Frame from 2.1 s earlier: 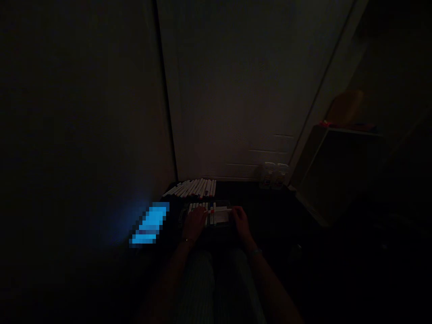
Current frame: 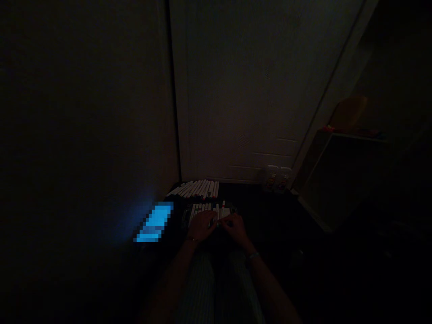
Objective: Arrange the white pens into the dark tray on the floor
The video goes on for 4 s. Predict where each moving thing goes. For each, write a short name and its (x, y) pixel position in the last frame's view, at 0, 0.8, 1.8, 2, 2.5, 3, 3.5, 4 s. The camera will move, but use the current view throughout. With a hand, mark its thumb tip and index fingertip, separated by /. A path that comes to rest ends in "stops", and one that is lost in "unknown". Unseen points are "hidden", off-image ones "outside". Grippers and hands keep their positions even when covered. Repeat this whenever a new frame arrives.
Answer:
right hand: (223, 222)/(222, 222) (223, 221)/(218, 214) (223, 220)/(221, 219) (226, 218)/(222, 221) (227, 221)/(222, 223) (226, 221)/(222, 221) (227, 220)/(222, 220) (230, 217)/(224, 220)

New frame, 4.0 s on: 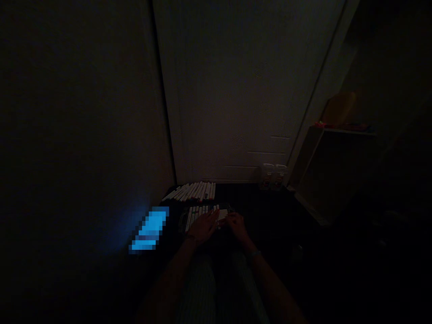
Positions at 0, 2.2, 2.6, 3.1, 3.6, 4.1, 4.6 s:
white marker pen: (171, 193) hidden (223, 198) (216, 222) (217, 219) (225, 219) (219, 215)
right hand: (228, 219)/(222, 223) (237, 214)/(229, 221) (236, 214)/(231, 213) (232, 216)/(229, 215) (232, 215)/(229, 218) (227, 218)/(226, 218) (230, 217)/(227, 230)

